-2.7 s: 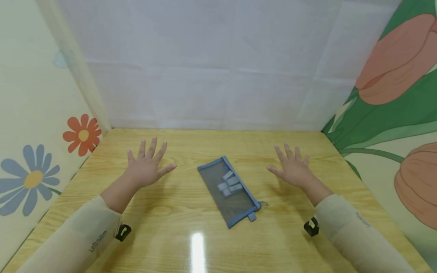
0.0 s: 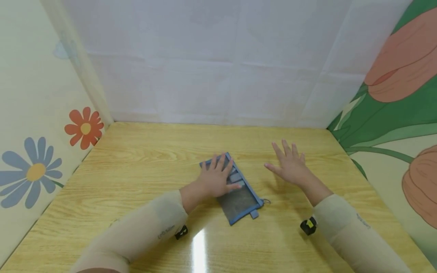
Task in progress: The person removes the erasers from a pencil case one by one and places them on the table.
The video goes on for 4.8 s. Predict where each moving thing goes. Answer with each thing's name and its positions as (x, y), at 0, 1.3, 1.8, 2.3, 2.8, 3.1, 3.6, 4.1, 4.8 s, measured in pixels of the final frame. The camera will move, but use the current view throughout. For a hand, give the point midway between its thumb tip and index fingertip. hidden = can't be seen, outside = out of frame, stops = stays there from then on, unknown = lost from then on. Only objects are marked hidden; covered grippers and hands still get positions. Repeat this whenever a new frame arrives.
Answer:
blue mesh zipper pencil case: (231, 188) (225, 186) (215, 183) (205, 181) (202, 181) (202, 181) (202, 181) (202, 181) hidden
narrow white eraser: hidden (228, 170) (220, 168) (213, 167) (210, 168) (210, 167) hidden hidden hidden
wide white eraser: (236, 177) (231, 177) (221, 174) (212, 174) (209, 175) (209, 174) hidden hidden hidden
left hand: (229, 171) (221, 179) (212, 177) (203, 176) (199, 176) (201, 177) (207, 181) (208, 184) unknown

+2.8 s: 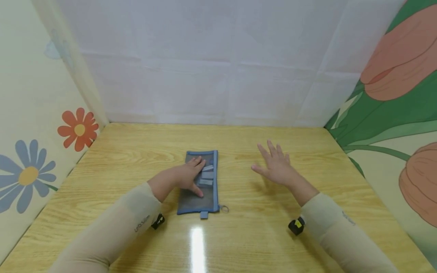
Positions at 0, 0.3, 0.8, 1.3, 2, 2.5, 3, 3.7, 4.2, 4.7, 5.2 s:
left hand: (198, 177) (199, 178) (205, 182) (206, 184) unknown
right hand: (248, 154) (244, 156) (232, 167) (221, 183) (215, 204) (218, 210) (219, 202) (218, 200) (218, 197) (218, 190) (218, 182)

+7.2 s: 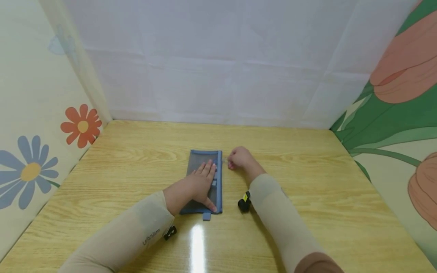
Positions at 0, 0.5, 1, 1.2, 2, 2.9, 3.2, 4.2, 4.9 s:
right hand: (221, 161) (221, 157) (222, 153) (222, 152) (223, 153) (230, 157) (232, 159) (223, 167) (220, 165)

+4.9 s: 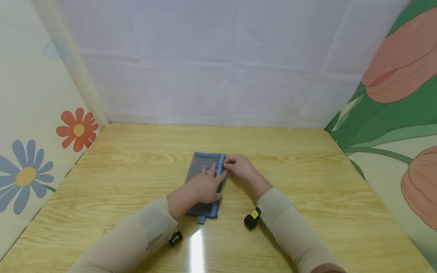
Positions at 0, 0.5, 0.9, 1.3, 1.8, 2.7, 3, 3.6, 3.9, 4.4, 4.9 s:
left hand: (219, 183) (210, 175) (207, 168) (202, 167) (201, 168) stops

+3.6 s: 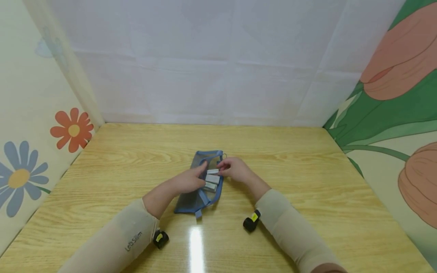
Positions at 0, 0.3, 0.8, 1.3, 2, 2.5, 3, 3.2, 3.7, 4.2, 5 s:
narrow white eraser: (213, 172) (213, 171) (214, 171) (218, 166) (231, 158) (240, 157) (246, 157) stops
right hand: (210, 171) (210, 171) (210, 171) (215, 166) (229, 158) (237, 158) (242, 159) stops

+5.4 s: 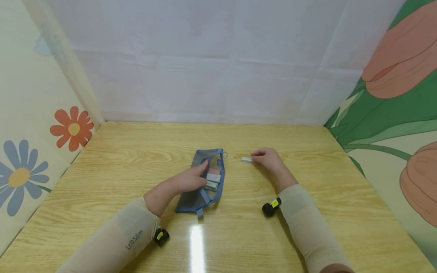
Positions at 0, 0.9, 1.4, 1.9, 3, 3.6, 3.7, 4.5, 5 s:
wide white eraser: (213, 177) (213, 177) (213, 177) (213, 177) (213, 177) (214, 176) (215, 175) (223, 168) (235, 163)
right hand: (244, 157) (226, 161) (217, 170) (212, 176) (210, 178) (210, 177) (211, 177) (220, 170) (232, 164)

